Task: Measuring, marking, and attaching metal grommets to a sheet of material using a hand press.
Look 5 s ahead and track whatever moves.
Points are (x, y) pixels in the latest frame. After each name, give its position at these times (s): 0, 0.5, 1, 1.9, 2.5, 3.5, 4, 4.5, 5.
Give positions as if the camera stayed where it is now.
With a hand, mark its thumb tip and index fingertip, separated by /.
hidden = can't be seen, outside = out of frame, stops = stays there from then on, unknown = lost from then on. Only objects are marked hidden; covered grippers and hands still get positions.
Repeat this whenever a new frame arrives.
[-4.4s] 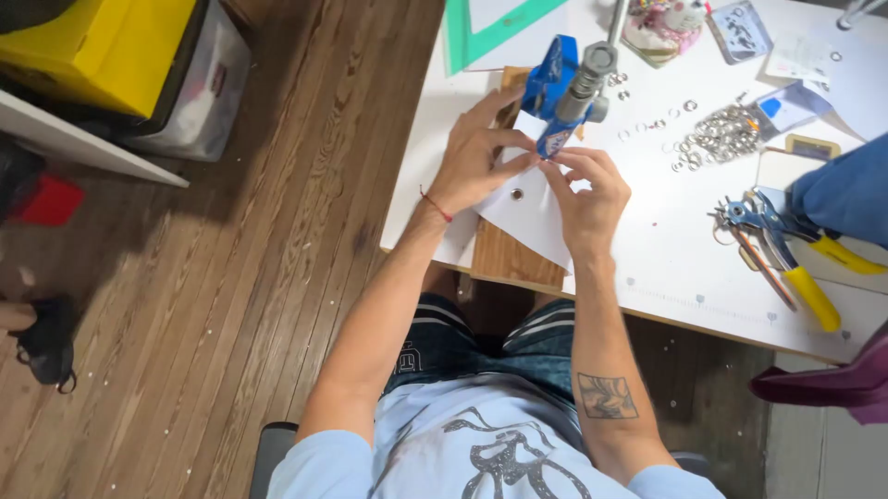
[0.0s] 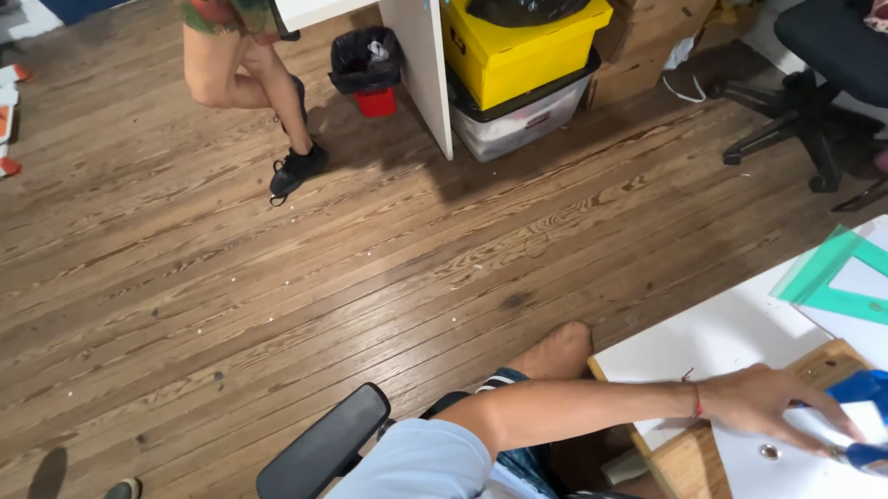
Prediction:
white sheet with metal grommets: (784, 464) (758, 468) outside outside outside outside outside hidden hidden
green triangular set square: (839, 281) (839, 281) (839, 281) (839, 281) (839, 281) (839, 281) (839, 281) (839, 281) outside
left hand: (824, 452)/(858, 435) (805, 452)/(828, 425) outside outside outside outside unknown

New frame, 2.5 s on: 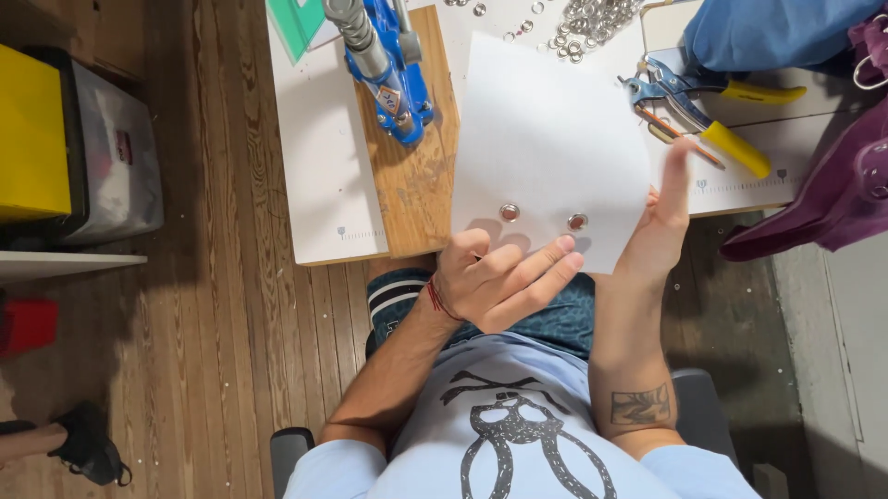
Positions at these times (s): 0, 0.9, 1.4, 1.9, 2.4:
white sheet with metal grommets: (548, 152) outside outside hidden hidden
green triangular set square: (298, 24) (298, 24) (298, 24) (298, 24) outside
left hand: (547, 271)/(582, 256) outside unknown
right hand: (680, 151)/(612, 113) outside unknown

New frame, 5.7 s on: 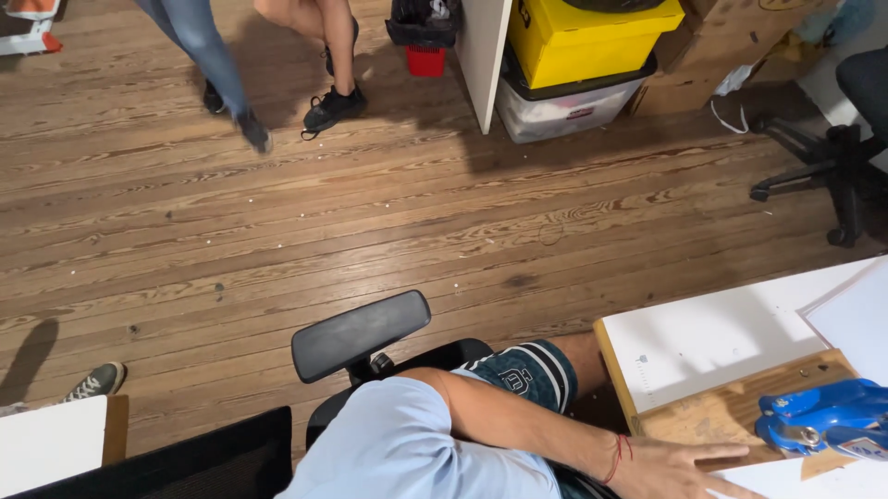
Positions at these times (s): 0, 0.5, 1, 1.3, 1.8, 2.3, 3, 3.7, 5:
blank white sheet: (791, 482) outside outside outside outside outside outside outside outside

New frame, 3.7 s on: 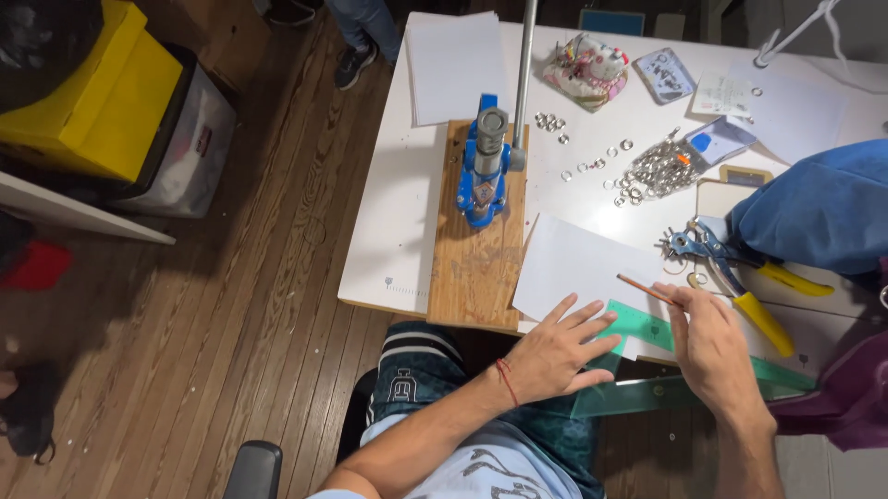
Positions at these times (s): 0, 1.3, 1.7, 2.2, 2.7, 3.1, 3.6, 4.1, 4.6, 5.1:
orange striped pencil: (649, 291) (673, 253) (673, 251) (699, 258) (698, 258) (693, 256) stops
left hand: (613, 381)/(616, 340) (615, 375)/(624, 338) (611, 361)/(623, 336) stops
right hand: (670, 310)/(663, 290) (658, 278)/(655, 271) (656, 277)/(652, 271) (667, 272)/(663, 269) (668, 270)/(670, 268) (664, 270)/(665, 267) stops

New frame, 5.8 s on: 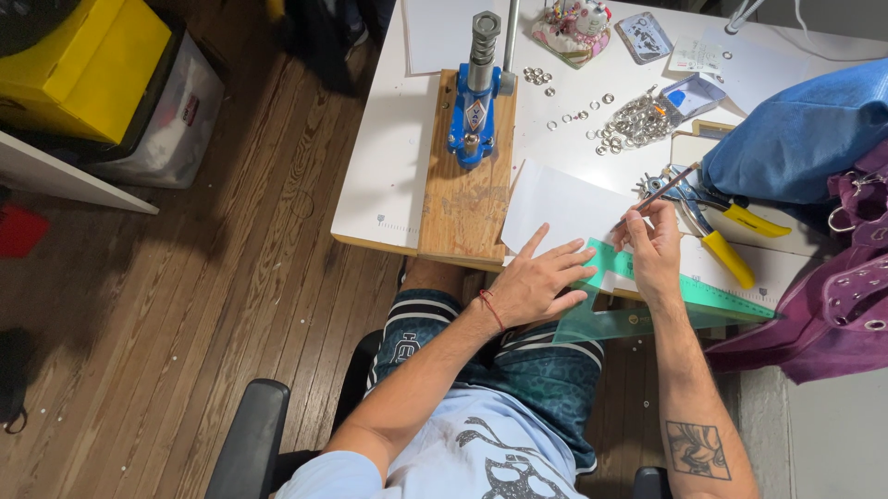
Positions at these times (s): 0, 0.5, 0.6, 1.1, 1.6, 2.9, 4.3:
green triangular set square: (633, 294) (635, 293) (631, 295) (641, 287) (636, 283) (635, 284) (585, 272)
orange striped pencil: (659, 194) (663, 194) (678, 201) (728, 219) (678, 232) (652, 325) (586, 330)
left hand: (589, 296)/(594, 274) (589, 297)/(595, 273) (589, 296)/(595, 273) (587, 294)/(596, 270) (586, 292)/(597, 266) (590, 291)/(597, 268) (543, 222)/(582, 218)
right hand: (633, 211)/(634, 209) (634, 212)/(639, 209) (636, 209)/(643, 207) (686, 209)/(701, 209) (626, 225)/(641, 228) (646, 316)/(633, 270) (600, 300)/(569, 278)

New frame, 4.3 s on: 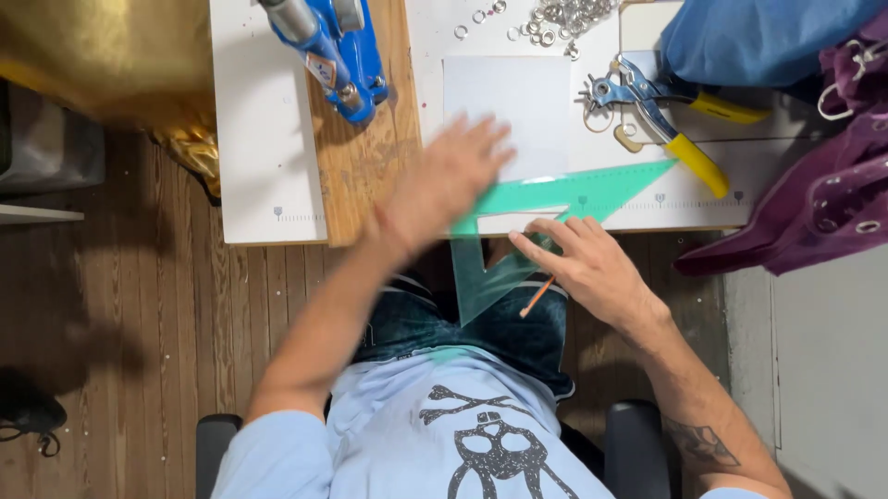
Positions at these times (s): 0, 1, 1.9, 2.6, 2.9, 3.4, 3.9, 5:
blank white sheet: (505, 139) (524, 126) (529, 130) stops
orange striped pencil: (541, 288) (610, 252) (598, 243) stops
left hand: (473, 171)/(519, 155) (536, 271)/(493, 181) (494, 203)/(496, 143) stops
right hand: (553, 249)/(514, 234) (576, 257)/(592, 197) (558, 264)/(592, 195) (563, 263)/(591, 197) (565, 262)/(591, 198) stops

